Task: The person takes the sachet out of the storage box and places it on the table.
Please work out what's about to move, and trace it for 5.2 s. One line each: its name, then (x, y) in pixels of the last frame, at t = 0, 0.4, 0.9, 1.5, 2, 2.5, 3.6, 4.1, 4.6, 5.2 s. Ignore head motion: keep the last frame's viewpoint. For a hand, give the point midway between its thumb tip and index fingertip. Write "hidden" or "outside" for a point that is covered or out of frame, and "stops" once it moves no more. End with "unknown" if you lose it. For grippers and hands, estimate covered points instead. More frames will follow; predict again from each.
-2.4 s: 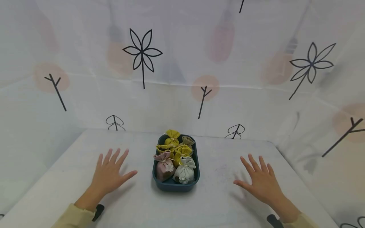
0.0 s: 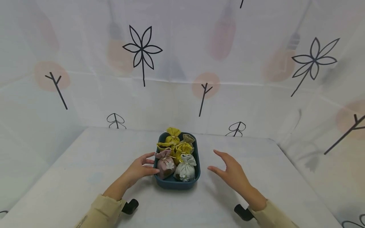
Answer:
pale white fabric sachet: (185, 170) (185, 170) (185, 170) (185, 170) (185, 171) (185, 171) (190, 164) (198, 159) (209, 159) (216, 156)
right hand: (216, 160) (211, 159) (203, 157) (196, 158) (192, 160) (192, 159) (201, 151) (209, 146) (220, 145) (227, 143)

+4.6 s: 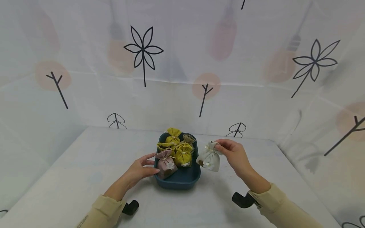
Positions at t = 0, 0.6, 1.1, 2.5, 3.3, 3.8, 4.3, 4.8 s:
pale white fabric sachet: (209, 160) (217, 157) (216, 156) (213, 152) stops
right hand: (220, 145) (228, 143) (228, 143) (223, 139) (230, 145) (229, 149) (222, 148) (214, 145)

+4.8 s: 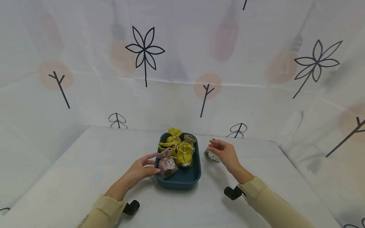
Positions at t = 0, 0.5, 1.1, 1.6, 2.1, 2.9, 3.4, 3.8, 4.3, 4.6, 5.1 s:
yellow fabric sachet: (184, 155) (184, 155) (184, 155) (184, 155) (183, 156) (185, 155) (189, 155) (193, 157) (207, 161) (213, 164) (225, 166)
right hand: (214, 145) (205, 143) (195, 145) (188, 146) (188, 146) (194, 142) (200, 142) (207, 144) (220, 148) (226, 151) (238, 154)

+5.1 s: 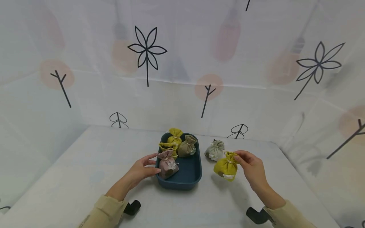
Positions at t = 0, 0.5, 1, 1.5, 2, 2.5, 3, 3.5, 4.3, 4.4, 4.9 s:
yellow fabric sachet: (226, 167) (232, 164) (232, 160) (231, 158) (235, 157) stops
right hand: (239, 155) (245, 152) (247, 148) (245, 147) (249, 146) (249, 148) (243, 149) (234, 147) (218, 146) (217, 146) (208, 141)

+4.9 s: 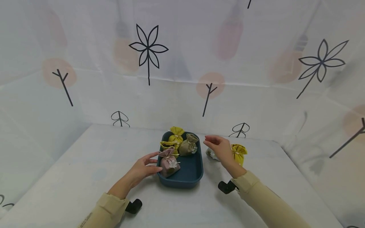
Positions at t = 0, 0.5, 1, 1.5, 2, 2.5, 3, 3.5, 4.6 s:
olive-brown fabric sachet: (188, 146) (188, 146) (188, 146) (188, 147) (188, 147) (189, 147) (190, 147) (198, 149) (217, 158)
right hand: (210, 140) (204, 136) (199, 134) (197, 138) (198, 137) (198, 136) (201, 134) (209, 136) (231, 148)

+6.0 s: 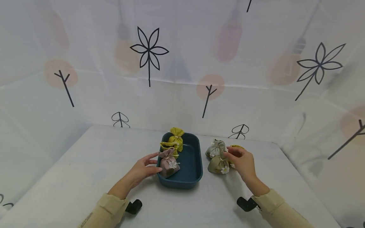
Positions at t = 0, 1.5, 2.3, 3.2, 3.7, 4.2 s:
right hand: (231, 151) (215, 145) (204, 135) (194, 130) (188, 130) (185, 132)

